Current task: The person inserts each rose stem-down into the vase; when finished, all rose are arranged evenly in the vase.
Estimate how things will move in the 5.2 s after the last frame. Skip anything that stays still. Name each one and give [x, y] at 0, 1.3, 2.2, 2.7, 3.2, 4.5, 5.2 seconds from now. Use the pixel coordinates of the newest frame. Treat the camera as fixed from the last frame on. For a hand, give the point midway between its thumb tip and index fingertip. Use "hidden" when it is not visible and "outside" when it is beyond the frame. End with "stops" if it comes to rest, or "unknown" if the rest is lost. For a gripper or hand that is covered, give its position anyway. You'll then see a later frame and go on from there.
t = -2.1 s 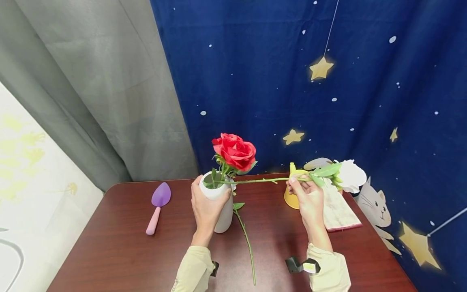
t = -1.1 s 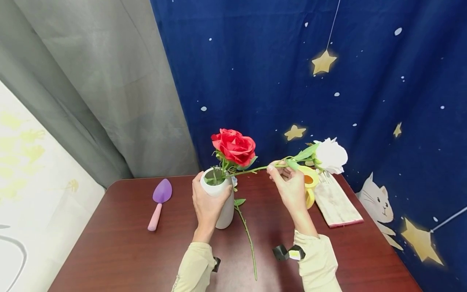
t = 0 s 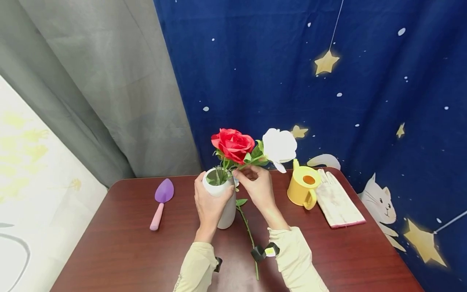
white rose: [278, 146] [248, 157] stops
pale blue rose: [236, 183] hidden hidden hidden hidden [267, 172] [293, 173]
right hand: [231, 172] [222, 177] [235, 184] [247, 211] [239, 213] [261, 208] [277, 205]

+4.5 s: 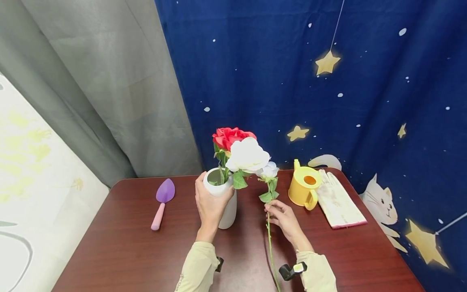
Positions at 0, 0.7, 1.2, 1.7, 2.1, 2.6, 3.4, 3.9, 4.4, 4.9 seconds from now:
pale blue rose: [268, 172] [294, 173] [333, 174] [363, 180] [369, 190] [360, 191] [373, 190] [356, 187] [323, 173] [295, 172]
right hand: [262, 208] [278, 205] [301, 200] [320, 189] [319, 186] [310, 183] [297, 185] [284, 183] [260, 178] [245, 179]

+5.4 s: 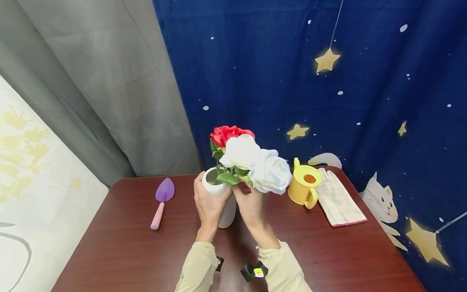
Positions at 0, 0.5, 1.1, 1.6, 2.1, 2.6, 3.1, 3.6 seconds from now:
pale blue rose: [269, 172] [246, 175] [245, 174] [235, 176] [226, 178] [210, 177] [211, 179] [215, 179]

